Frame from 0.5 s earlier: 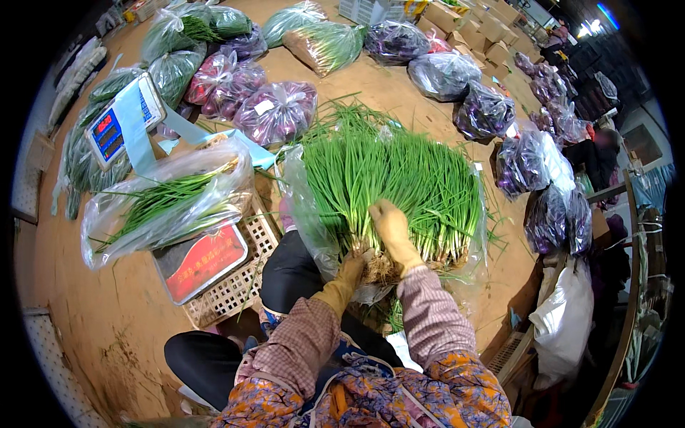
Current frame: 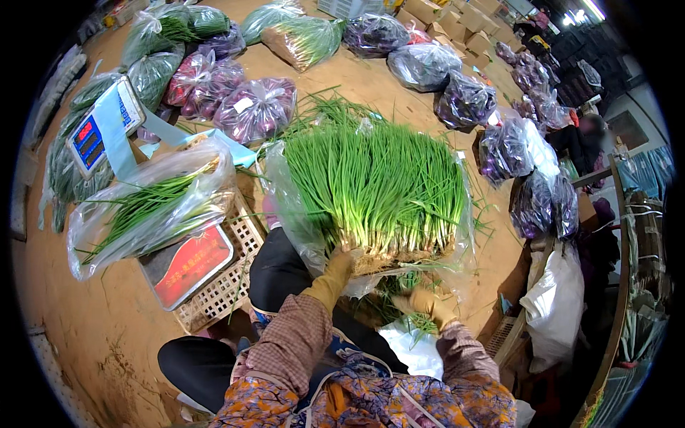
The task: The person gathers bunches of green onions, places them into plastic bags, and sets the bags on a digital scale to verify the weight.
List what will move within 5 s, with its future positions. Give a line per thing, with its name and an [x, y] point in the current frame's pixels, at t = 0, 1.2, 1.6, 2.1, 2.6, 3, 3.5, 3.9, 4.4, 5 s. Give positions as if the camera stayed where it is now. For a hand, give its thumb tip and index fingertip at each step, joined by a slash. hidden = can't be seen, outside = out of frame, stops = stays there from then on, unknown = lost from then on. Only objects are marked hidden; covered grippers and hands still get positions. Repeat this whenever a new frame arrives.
clear plastic bag of green onions: [151, 207] [151, 207] [151, 207] [151, 207] [151, 207] [151, 207] [151, 207] [164, 196] [152, 247] [162, 249]
large bunch of green onions: [346, 201] [382, 210] [370, 211] [376, 211] [418, 229] [422, 221] [389, 194] [233, 44] [170, 247] [170, 245]
left hand: [360, 250]/[355, 240] [385, 265]/[377, 250] [373, 260]/[360, 245] [375, 262]/[363, 246] [382, 302]/[386, 272] [390, 300]/[401, 273] [122, 229]/[77, 234] [95, 226]/[97, 229] [86, 310]/[80, 300] [78, 320]/[58, 320]
right hand: [397, 300]/[403, 297] [393, 227]/[399, 227] [401, 306]/[398, 305] [418, 245]/[421, 247] [389, 264]/[380, 261] [401, 266]/[390, 260] [386, 233]/[376, 233] [228, 123]/[221, 110] [223, 218]/[216, 213] [374, 199]/[384, 185]

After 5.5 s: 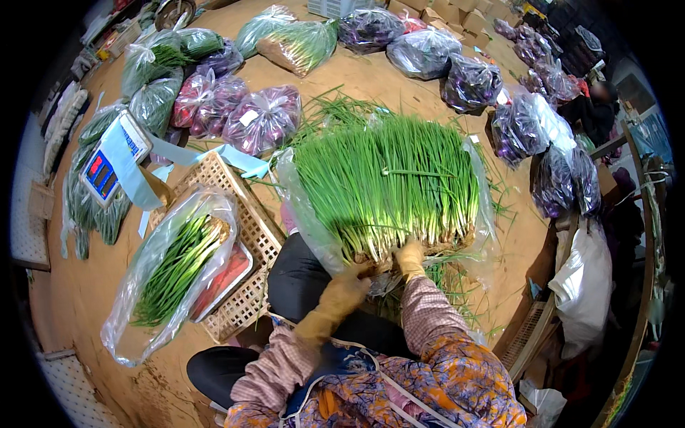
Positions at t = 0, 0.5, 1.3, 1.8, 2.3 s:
small bunch of green onions: [402, 203] [408, 188] [383, 200] [368, 196] [364, 195]
left hand: [366, 281]/[363, 267] [376, 266]/[372, 258] [389, 256]/[385, 244] [376, 252]/[357, 232] [367, 249]/[351, 231]
right hand: [391, 249]/[411, 238] [419, 222]/[428, 220] [393, 224]/[396, 231] [422, 293]/[430, 291] [367, 225]/[369, 227]

